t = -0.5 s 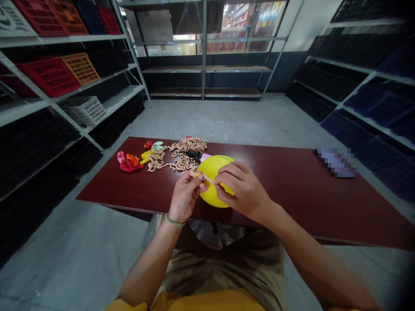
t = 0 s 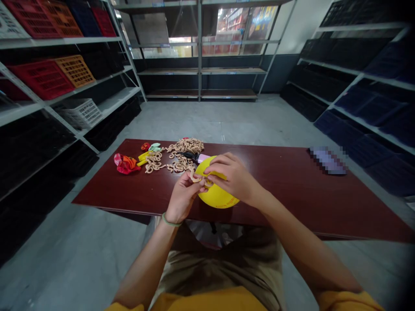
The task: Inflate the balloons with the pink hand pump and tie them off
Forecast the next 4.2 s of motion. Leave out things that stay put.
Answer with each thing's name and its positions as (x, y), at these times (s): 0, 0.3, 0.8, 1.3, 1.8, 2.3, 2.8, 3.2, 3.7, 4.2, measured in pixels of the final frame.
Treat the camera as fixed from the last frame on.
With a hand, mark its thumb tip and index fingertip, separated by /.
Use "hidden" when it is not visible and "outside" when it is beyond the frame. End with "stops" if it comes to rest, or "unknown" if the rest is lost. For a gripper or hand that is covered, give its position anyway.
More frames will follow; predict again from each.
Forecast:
inflated yellow balloon: (218, 186) (216, 186) (215, 187) (214, 187) (221, 196) (219, 201) (218, 196) (217, 144) (221, 142) (242, 126)
beige balloon clip: (196, 178) (196, 177) (194, 172) (195, 171) (199, 173) (200, 172) (200, 171) (187, 159) (211, 167) (232, 143)
left hand: (205, 181)/(198, 180) (205, 181)/(198, 181) (203, 174)/(196, 176) (198, 174)/(197, 175) (201, 173)/(200, 171) (200, 170)/(199, 173) (198, 167)/(196, 171) (188, 160)/(187, 160) (215, 169)/(215, 171) (179, 159)/(178, 153)
right hand: (210, 175)/(207, 174) (207, 177)/(208, 179) (206, 173)/(207, 175) (203, 172)/(204, 174) (206, 173)/(206, 171) (215, 173)/(214, 177) (219, 171)/(218, 173) (252, 168)/(256, 148) (236, 151)/(242, 140) (237, 127)/(264, 124)

